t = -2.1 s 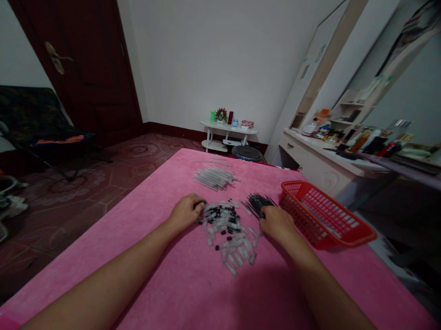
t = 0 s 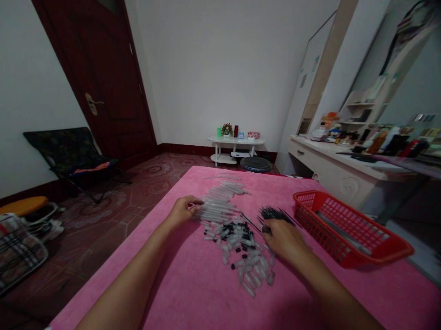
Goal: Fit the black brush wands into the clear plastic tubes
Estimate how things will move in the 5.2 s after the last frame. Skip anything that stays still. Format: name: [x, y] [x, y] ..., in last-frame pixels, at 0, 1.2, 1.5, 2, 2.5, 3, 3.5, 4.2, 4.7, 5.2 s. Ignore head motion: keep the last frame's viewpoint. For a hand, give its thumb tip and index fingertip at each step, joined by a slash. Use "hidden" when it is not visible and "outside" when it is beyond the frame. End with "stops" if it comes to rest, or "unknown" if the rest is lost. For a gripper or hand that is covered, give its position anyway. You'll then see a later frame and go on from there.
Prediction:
clear plastic tube: [201, 207] [214, 209] [217, 216] [226, 215] [214, 213] [223, 221] [231, 225] [230, 227] [230, 229] [231, 231]
thin black wand: [252, 224] [244, 216] [245, 220] [239, 214] hidden hidden hidden hidden hidden hidden
left hand: [200, 207]/[204, 203] [213, 213]/[215, 210] [213, 218]/[217, 217] [233, 222]/[237, 221] [216, 206]/[221, 212] [231, 223]/[232, 226] [236, 232]/[236, 233] [237, 230]/[235, 236] [237, 232]/[237, 235] [239, 233]/[238, 235]
right hand: [268, 231]/[265, 233] [263, 223]/[259, 225] [265, 223]/[259, 224] [258, 215]/[256, 210] [258, 232]/[249, 227] [252, 230]/[245, 226] [253, 219]/[252, 219] [249, 227]/[244, 223] [248, 228]/[244, 228] [247, 226]/[248, 235]

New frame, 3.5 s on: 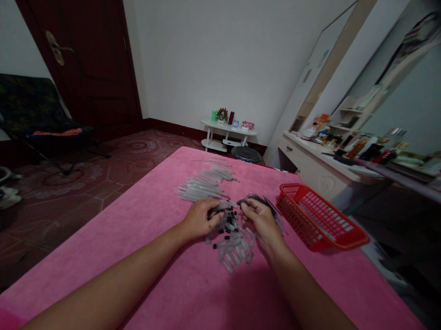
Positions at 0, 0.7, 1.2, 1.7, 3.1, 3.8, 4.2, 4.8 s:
clear plastic tube: [218, 209] [216, 211] [217, 213] [217, 214] [217, 215] [204, 192] stops
small black end cap: [238, 204] [232, 208] [232, 210] hidden hidden [207, 177] [198, 176] [193, 181]
left hand: [222, 215]/[222, 216] [223, 214]/[220, 219] [223, 216]/[223, 218] [225, 217]/[223, 219] [225, 218]/[223, 219] [207, 189]/[212, 189] [207, 187]/[207, 185] [211, 190]/[206, 188]
right hand: [242, 204]/[240, 204] [236, 212]/[232, 208] [235, 212]/[231, 212] [234, 211]/[234, 219] [232, 213]/[234, 221] [224, 245]/[220, 241] [223, 242]/[221, 239] [225, 226]/[222, 220]

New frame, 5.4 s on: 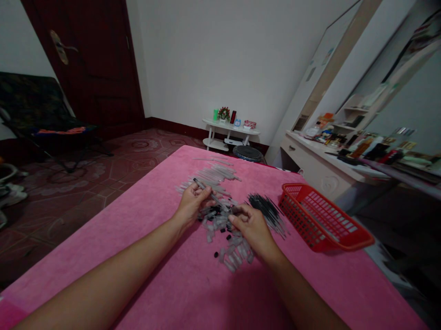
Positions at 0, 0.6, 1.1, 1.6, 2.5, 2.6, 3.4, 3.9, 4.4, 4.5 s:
clear plastic tube: [207, 192] [212, 208] [206, 213] [211, 216] [319, 192] [317, 200] [319, 221] hidden hidden hidden
small black end cap: [195, 180] [189, 197] [183, 201] [190, 195] hidden hidden hidden hidden hidden hidden
clear plastic cap: [233, 214] [229, 215] [224, 222] [227, 229] hidden hidden hidden hidden hidden hidden
clear plastic tube: hidden hidden hidden hidden hidden hidden hidden [214, 199] [219, 207] [222, 212]
thin black wand: hidden hidden hidden hidden hidden hidden [251, 209] [241, 209] [237, 214] [238, 216]
left hand: [213, 187]/[209, 187] [207, 188]/[205, 198] [201, 191]/[198, 208] [207, 189]/[203, 210] [209, 198]/[213, 195] [209, 201]/[215, 199] [210, 202]/[216, 200] [212, 202]/[221, 199] [219, 209]/[227, 207] [222, 212]/[230, 211]
right hand: [229, 216]/[231, 214] [232, 219]/[228, 214] [227, 223]/[223, 221] [226, 229]/[228, 233] [339, 195]/[339, 197] [334, 199]/[335, 203] [256, 217]/[256, 214] [253, 215]/[252, 216] [248, 217]/[244, 217] [246, 217]/[242, 216]

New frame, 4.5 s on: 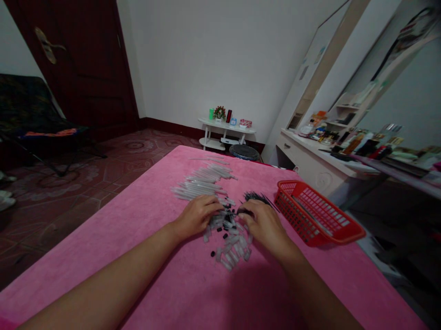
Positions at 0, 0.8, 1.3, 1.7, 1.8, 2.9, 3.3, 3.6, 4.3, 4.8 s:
clear plastic tube: [218, 211] [198, 191] [202, 195] [217, 206] [217, 208] [218, 211] [221, 210] stops
left hand: [217, 211]/[226, 210] [202, 189]/[205, 185] [206, 193]/[210, 189] [217, 206]/[224, 204] [218, 209]/[226, 206] [220, 212]/[228, 210] [222, 214]/[229, 213] [220, 215]/[230, 212] [224, 213]/[229, 212] [225, 214]/[231, 213]
right hand: [242, 215]/[237, 215] [236, 226]/[233, 225] [228, 235]/[224, 237] [232, 216]/[228, 214] [233, 214]/[230, 211] [234, 214]/[230, 214] [235, 215]/[230, 214] [236, 212]/[233, 219] [234, 210]/[234, 219] [235, 211]/[237, 220]

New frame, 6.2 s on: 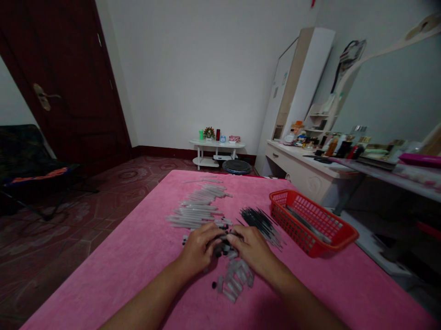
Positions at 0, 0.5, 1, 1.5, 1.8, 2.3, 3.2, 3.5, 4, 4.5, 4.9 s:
clear plastic tube: [218, 235] [196, 215] [201, 219] [205, 222] [208, 225] [207, 239] [204, 240] [206, 239] [211, 235] [209, 243] [263, 199]
small black end cap: hidden hidden [181, 210] [185, 213] [188, 215] [185, 220] [177, 230] [177, 228] [204, 213] [227, 199] [243, 190]
clear plastic cap: hidden hidden [228, 235] [226, 232] [227, 234] [225, 243] [223, 246] [224, 247] [228, 240] hidden hidden
left hand: [221, 240]/[229, 236] [204, 215]/[201, 212] [191, 211]/[190, 210] [197, 214]/[195, 214] [200, 217]/[197, 216] [188, 219]/[184, 233] [191, 218]/[190, 234] [190, 214]/[191, 231] [191, 215]/[192, 226] [195, 218]/[193, 236] [210, 218]/[208, 209]
right hand: [228, 236]/[233, 246] [238, 256]/[232, 250] [229, 241]/[227, 237] [229, 238]/[226, 233] [231, 237]/[228, 235] [227, 245]/[223, 247] [223, 251]/[223, 254] [221, 246]/[226, 256] [223, 240]/[224, 241] [219, 248]/[222, 261] [275, 204]/[272, 207]

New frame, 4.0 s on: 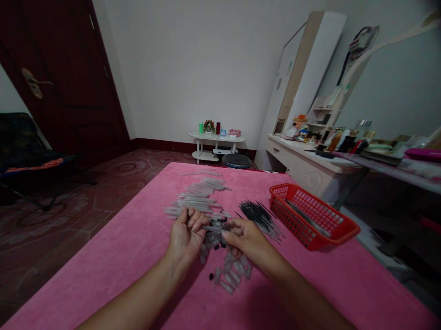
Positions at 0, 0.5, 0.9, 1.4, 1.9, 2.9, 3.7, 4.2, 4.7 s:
clear plastic tube: [209, 227] [207, 235] [264, 191] hidden hidden hidden hidden hidden hidden
small black end cap: [202, 204] [226, 191] [243, 183] hidden hidden hidden hidden hidden hidden
clear plastic tube: hidden hidden hidden hidden [191, 217] [209, 219] [202, 213] [198, 209] [201, 214]
thin black wand: hidden hidden hidden hidden [242, 221] [230, 223] [219, 212] [213, 205] hidden
left hand: [188, 207]/[189, 217] [192, 210]/[190, 228] [208, 210]/[206, 201] [189, 216]/[194, 213] [183, 223]/[188, 216] [198, 220]/[205, 216] unknown
right hand: [222, 232]/[222, 233] [217, 240]/[220, 253] [276, 197]/[273, 200] [280, 200]/[278, 198] [251, 228]/[252, 227] [245, 224]/[237, 224] [237, 224]/[233, 224] [233, 224]/[227, 222] [227, 222]/[232, 225]

